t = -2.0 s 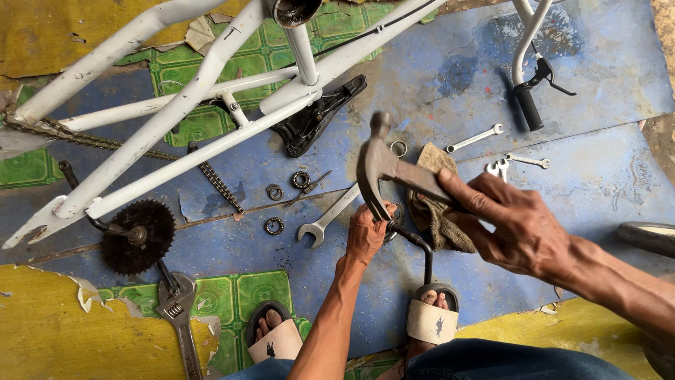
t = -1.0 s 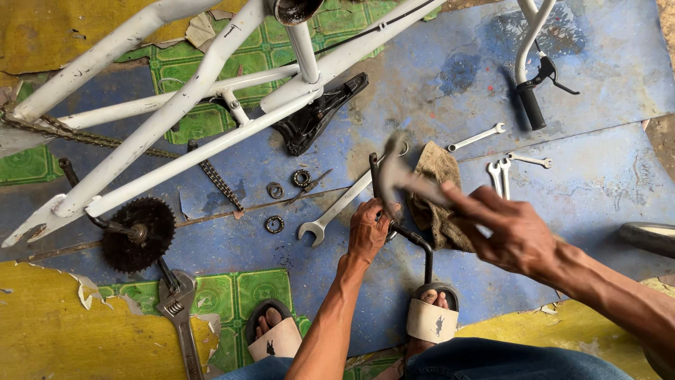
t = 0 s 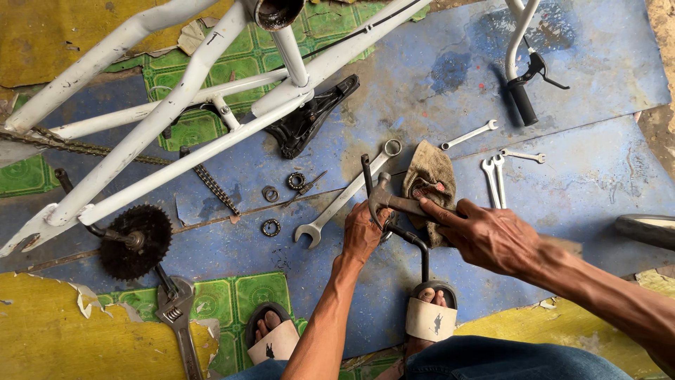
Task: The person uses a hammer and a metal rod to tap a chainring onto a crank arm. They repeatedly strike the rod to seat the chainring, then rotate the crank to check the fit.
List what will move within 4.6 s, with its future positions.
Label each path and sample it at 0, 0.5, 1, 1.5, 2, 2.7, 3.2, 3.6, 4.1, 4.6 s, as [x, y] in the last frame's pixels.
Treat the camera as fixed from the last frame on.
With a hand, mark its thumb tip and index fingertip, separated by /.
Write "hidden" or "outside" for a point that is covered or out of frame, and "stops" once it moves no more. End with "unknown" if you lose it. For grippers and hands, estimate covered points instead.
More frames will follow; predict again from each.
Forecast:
claw hammer with wooden handle: [411, 206] [411, 205] [425, 184] [429, 181] [439, 168] [425, 193] [427, 187] [424, 191] [432, 180] [420, 199]
thin metal rod: hidden hidden [390, 194] [387, 194] [390, 190] [390, 198] [391, 195] [390, 197] [391, 197] [374, 212]
left hand: [391, 209]/[388, 210] [392, 209]/[390, 209] [399, 198]/[390, 206] [400, 199]/[388, 190] [399, 201]/[390, 199] [398, 204]/[390, 206] [398, 206]/[392, 209] [398, 205]/[391, 204] [400, 203]/[390, 197] [398, 205]/[387, 208]
right hand: [443, 228]/[421, 193] [441, 232]/[423, 196] [452, 219]/[441, 180] [451, 213]/[443, 180] [463, 203]/[454, 167] [448, 219]/[440, 183] [452, 218]/[441, 184] [448, 222]/[437, 186] [451, 217]/[445, 182] [444, 226]/[432, 193]

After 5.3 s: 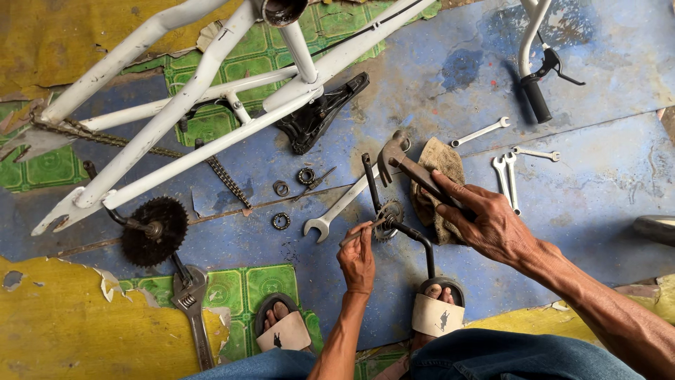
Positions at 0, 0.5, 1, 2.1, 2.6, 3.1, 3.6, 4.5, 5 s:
claw hammer with wooden handle: [424, 178] [395, 208] [391, 209] [392, 252] [368, 282] [439, 179] [476, 214] [476, 214] [463, 198]
thin metal rod: [359, 231] [362, 242] [369, 243] [374, 239] [381, 240] [365, 238] [381, 210] [353, 236] [350, 219]
black crank arm with small chainring: [395, 223] [395, 223] [395, 223] [395, 223] [395, 223] [395, 223] [395, 223] [380, 235] [383, 236]
left hand: [368, 229]/[371, 223] [368, 237]/[371, 232] [375, 238]/[377, 233] [380, 236]/[383, 233] [386, 236]/[387, 230] [372, 230]/[380, 229] [385, 216]/[376, 222] [358, 243]/[350, 246] [357, 212]/[363, 217]
right hand: [442, 214]/[436, 173] [433, 237]/[412, 200] [429, 238]/[405, 200] [416, 251]/[375, 246] [405, 276]/[363, 273] [475, 211]/[457, 180] [430, 250]/[437, 233] [389, 284]/[402, 278] [453, 217]/[462, 202]

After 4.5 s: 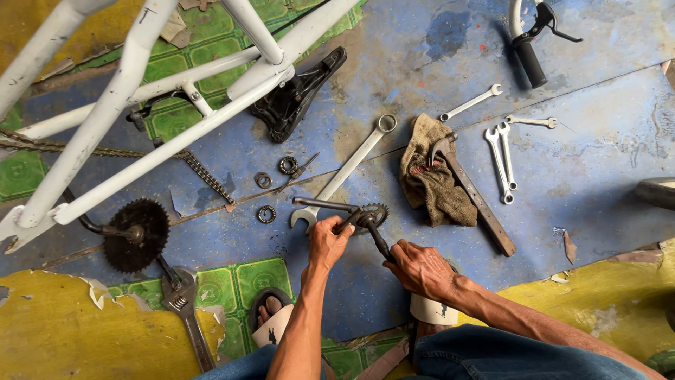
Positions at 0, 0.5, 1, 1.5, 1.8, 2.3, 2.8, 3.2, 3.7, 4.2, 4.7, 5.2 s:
claw hammer with wooden handle: [471, 192] [457, 174] [459, 181] [469, 164] [438, 172] [375, 189] [377, 195] [382, 194] [410, 162] [432, 184] [409, 180] [417, 178]
thin metal rod: [347, 221] [341, 204] [349, 198] [350, 201] [352, 200] [366, 202] [372, 208] [370, 209] [375, 186] [382, 192] [382, 199] [379, 209]
black crank arm with small chainring: [369, 222] [360, 231] stops
left hand: [352, 227]/[345, 231] [348, 197]/[354, 202] [358, 195]/[356, 197] [363, 201]/[357, 200] [367, 200]/[364, 200] [379, 197]/[375, 200] [385, 199]/[379, 201] [383, 199]/[378, 201] [388, 189]/[381, 189] [395, 203]/[385, 204] [393, 209]/[384, 207] [390, 216]/[385, 215]
right hand: [386, 267]/[399, 259] [448, 194]/[456, 178] [464, 188]/[469, 189] [471, 184]/[487, 178] [450, 198]/[461, 179] [432, 205]/[379, 177] [426, 215]/[383, 183] [426, 215]/[392, 184] [439, 188]/[420, 151] [457, 212]/[444, 174] [437, 206]/[421, 171] [448, 214]/[429, 178]

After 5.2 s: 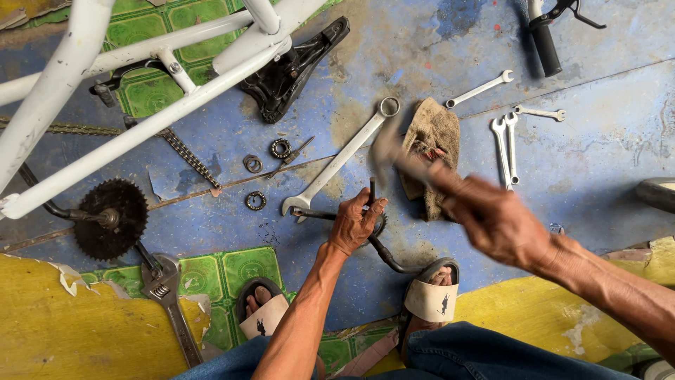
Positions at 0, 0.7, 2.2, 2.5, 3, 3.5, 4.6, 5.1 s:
claw hammer with wooden handle: [420, 169] [446, 135] [456, 121] [417, 152] [428, 147] [467, 126] [431, 183] [420, 183]
right hand: [448, 207]/[431, 168] [463, 180]/[458, 140] [468, 158]/[467, 116] [439, 182]/[423, 151] [454, 183]/[441, 150] [484, 162]/[480, 128] [447, 189]/[440, 163] [436, 205]/[430, 178]

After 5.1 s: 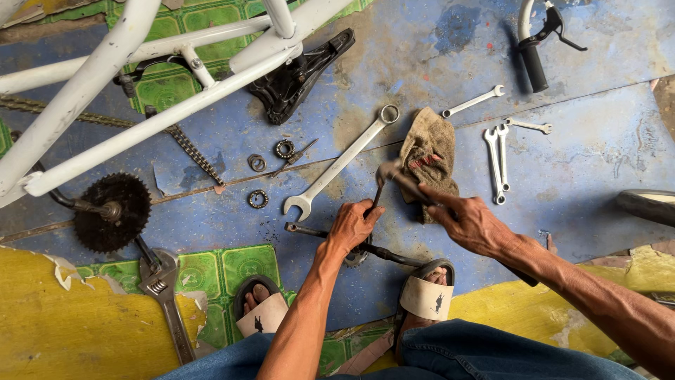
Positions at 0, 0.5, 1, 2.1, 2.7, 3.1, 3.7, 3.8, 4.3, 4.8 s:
claw hammer with wooden handle: [416, 190] [435, 222] [452, 207] [435, 227] [458, 208] [466, 200] [436, 163] [432, 161] [345, 152] [314, 149]
thin metal rod: [377, 198] [385, 169] [379, 137] [372, 155] [368, 175] [370, 180] [373, 182] [376, 182] [384, 181] [394, 181]
black crank arm with small chainring: [365, 247] [365, 247] [365, 247] [396, 194] stops
left hand: [385, 210]/[371, 219] [392, 179]/[384, 194] [393, 144]/[398, 161] [383, 160]/[383, 175] [377, 174]/[385, 174] [382, 180]/[387, 178] [388, 182]/[393, 180] [391, 181]/[395, 180] [400, 180]/[405, 178] [408, 178]/[411, 178]
right hand: [431, 211]/[425, 186] [429, 241]/[433, 229] [443, 226]/[443, 215] [430, 239]/[436, 240] [449, 219]/[441, 225] [456, 213]/[451, 218] [446, 191]/[458, 174] [440, 190]/[451, 168] [395, 179]/[359, 145] [371, 162]/[319, 142]

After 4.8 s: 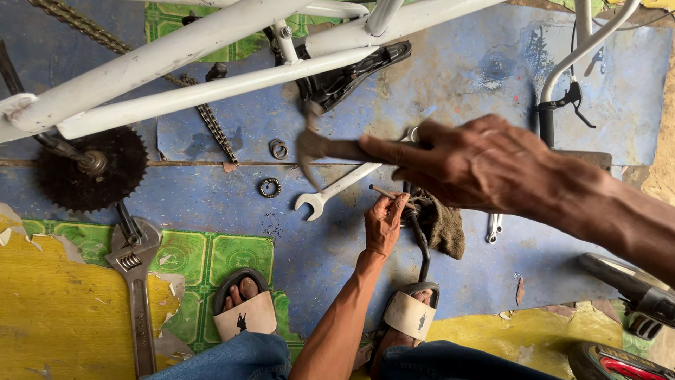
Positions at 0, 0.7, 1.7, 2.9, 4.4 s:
claw hammer with wooden handle: [356, 151] [377, 131] [416, 144] [423, 175] [465, 164]
thin metal rod: [388, 195] [393, 193] [389, 194] [391, 182] [400, 175]
right hand: [409, 180]/[366, 146] [420, 183]/[392, 140] [459, 194]/[443, 142] [443, 202]/[426, 165] [473, 209]/[480, 162]

